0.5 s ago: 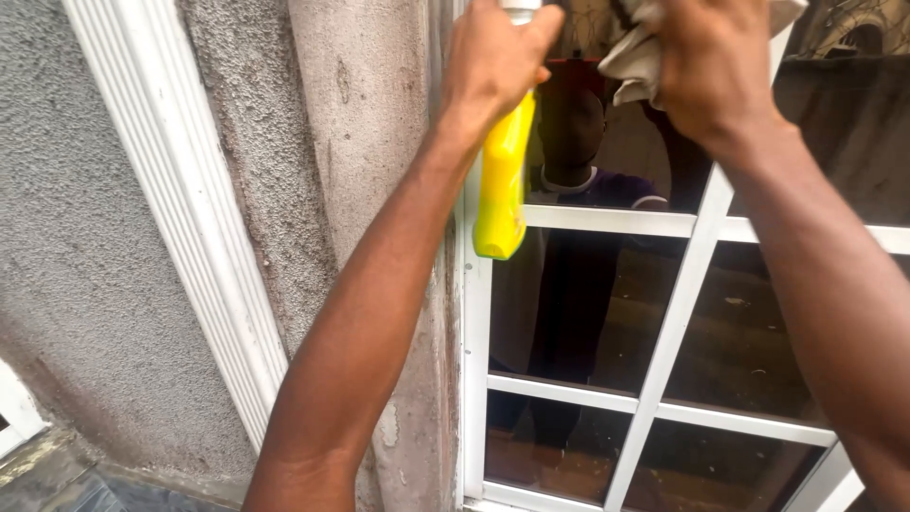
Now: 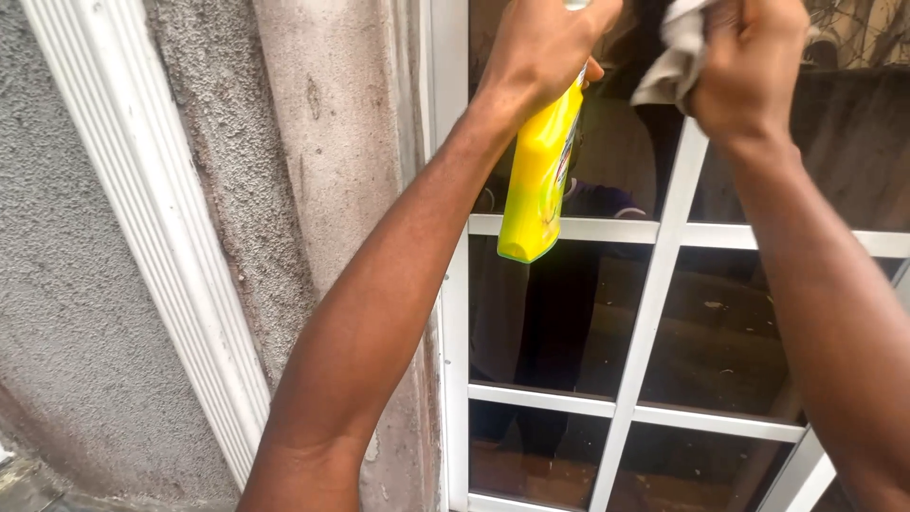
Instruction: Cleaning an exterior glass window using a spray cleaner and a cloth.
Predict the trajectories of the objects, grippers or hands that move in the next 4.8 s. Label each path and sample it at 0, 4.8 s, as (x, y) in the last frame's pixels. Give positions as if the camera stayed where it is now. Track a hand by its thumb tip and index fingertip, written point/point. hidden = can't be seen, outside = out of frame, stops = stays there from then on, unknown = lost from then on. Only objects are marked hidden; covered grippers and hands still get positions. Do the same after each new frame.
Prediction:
yellow spray bottle: (549, 135) (570, 137)
left hand: outside/(593, 33) (626, 29)/(613, 48)

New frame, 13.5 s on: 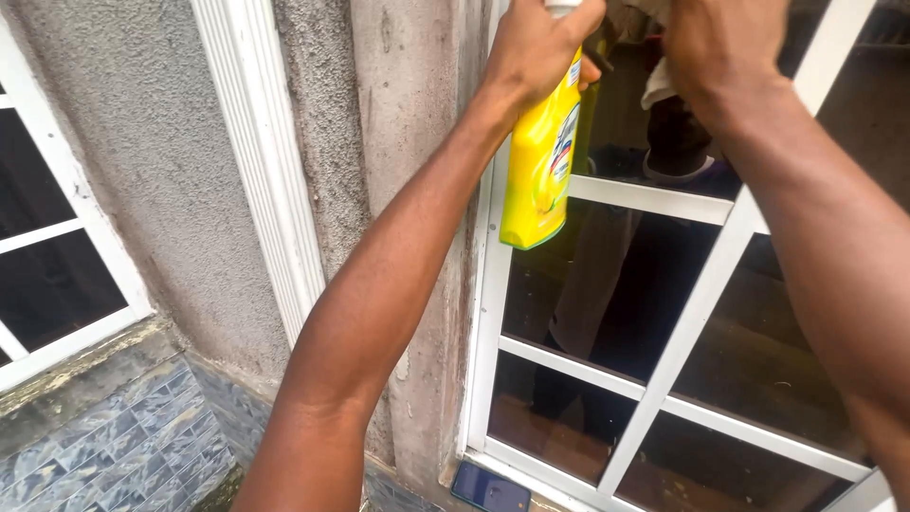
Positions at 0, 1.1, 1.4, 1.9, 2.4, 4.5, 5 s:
yellow spray bottle: (547, 117) (522, 138) (524, 140) (523, 136) (526, 141) (515, 125) (526, 96)
off-white cleaning cloth: (658, 36) (657, 12) (656, 6) (691, 36) (612, 3) hidden (620, 78)
left hand: (598, 7)/(588, 31) (563, 54)/(556, 58) (564, 53)/(554, 56) (558, 50)/(548, 44) (559, 58)/(555, 55) (533, 32)/(532, 29) outside/(547, 15)

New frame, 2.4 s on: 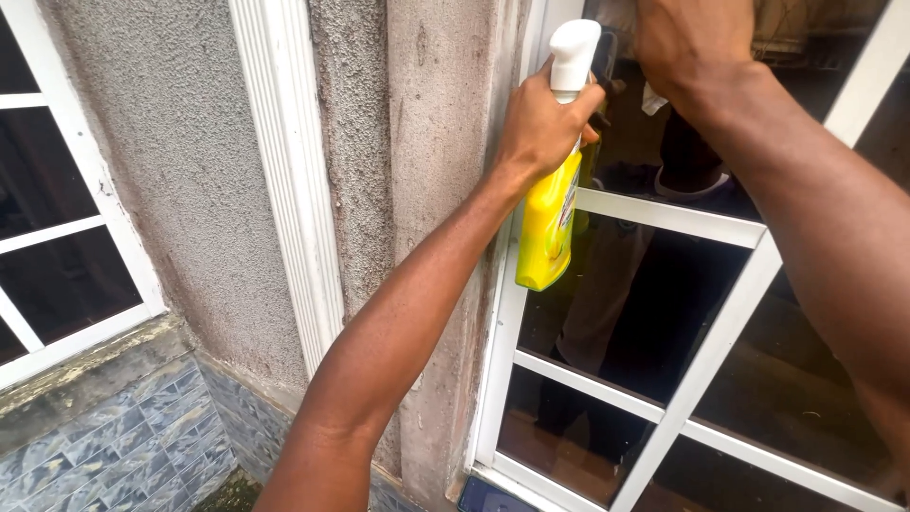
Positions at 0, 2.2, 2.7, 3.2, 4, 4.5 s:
yellow spray bottle: (557, 166) (549, 151) (562, 123) (606, 162) (690, 235) (639, 234)
off-white cleaning cloth: (647, 36) hidden (656, 110) (664, 317) (632, 352) (596, 364)
left hand: (596, 88)/(591, 85) (574, 63)/(570, 59) (582, 14)/(586, 47) unknown

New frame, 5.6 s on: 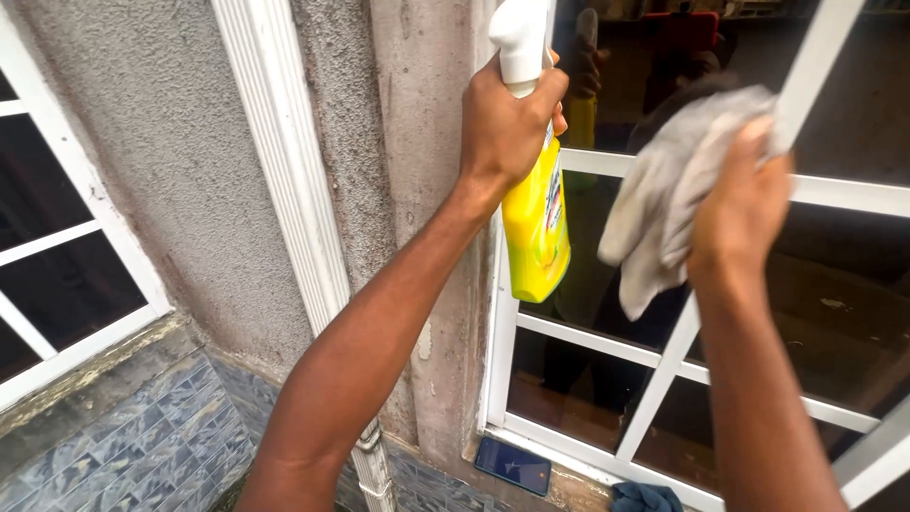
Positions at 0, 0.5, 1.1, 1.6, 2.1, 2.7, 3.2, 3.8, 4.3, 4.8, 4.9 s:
yellow spray bottle: (533, 164) (514, 230) (522, 259) (524, 262) (534, 243) (534, 240) (540, 240) (545, 229) (686, 117) (713, 70) (710, 68)
off-white cleaning cloth: (682, 185) (630, 91) (586, 58) outside (608, 23) (595, 98) (603, 95) (768, 120) (807, 135) (831, 98) (835, 86)
left hand: (558, 75)/(557, 67) (531, 151)/(526, 148) (538, 190)/(528, 182) (545, 191)/(539, 184) (547, 175)/(541, 166) (541, 169)/(536, 160) (549, 169)/(545, 162) (566, 159)/(545, 120) outside/(758, 38) outside outside
right hand: (758, 124)/(720, 136) outside/(614, 15) (534, 103)/(521, 60) (553, 9)/outside (541, 68)/(546, 29) (590, 141)/(544, 137) (557, 152)/(554, 128) (731, 157)/(709, 146) (728, 163)/(741, 145) (764, 128)/(762, 88) (755, 118)/(769, 72)

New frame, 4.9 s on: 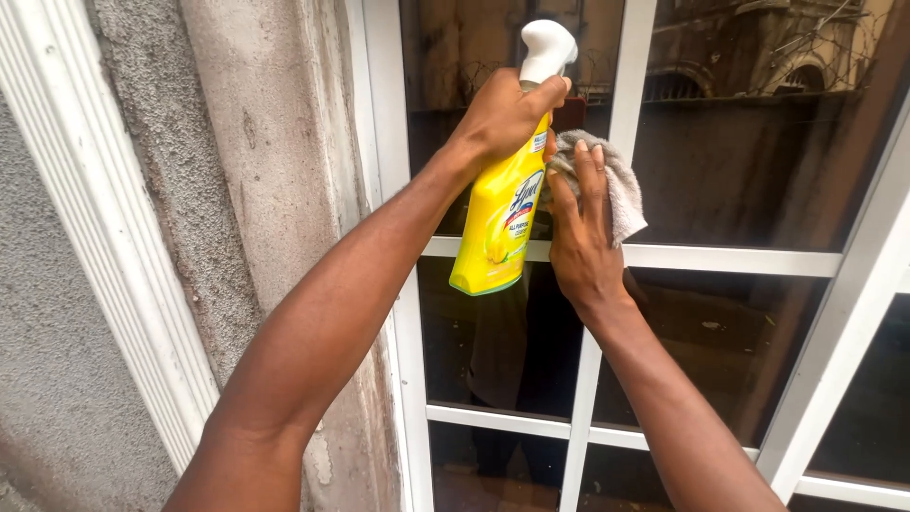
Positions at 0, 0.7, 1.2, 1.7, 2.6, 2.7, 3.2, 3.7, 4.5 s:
yellow spray bottle: (515, 174) (425, 184) (397, 198) (396, 191) (392, 193) stops
off-white cleaning cloth: (600, 182) (585, 160) (538, 100) (550, 126) (493, 73) (480, 74) (503, 117) (467, 159) (462, 204)
left hand: (565, 86)/(559, 109) (453, 92)/(438, 96) (417, 116)/(370, 74) (415, 108)/(414, 134) (405, 111)/(411, 137) (406, 110)/(409, 131) (398, 105)/(403, 122) (400, 103)/(403, 113) (413, 100)/(404, 115)
right hand: (559, 206)/(554, 175) (541, 189)/(572, 158) (491, 89)/(523, 44) (518, 170)/(505, 125) (476, 96)/(459, 43) (459, 99)/(444, 59) (488, 148)/(460, 119) (461, 198)/(432, 175) (470, 236)/(431, 223)

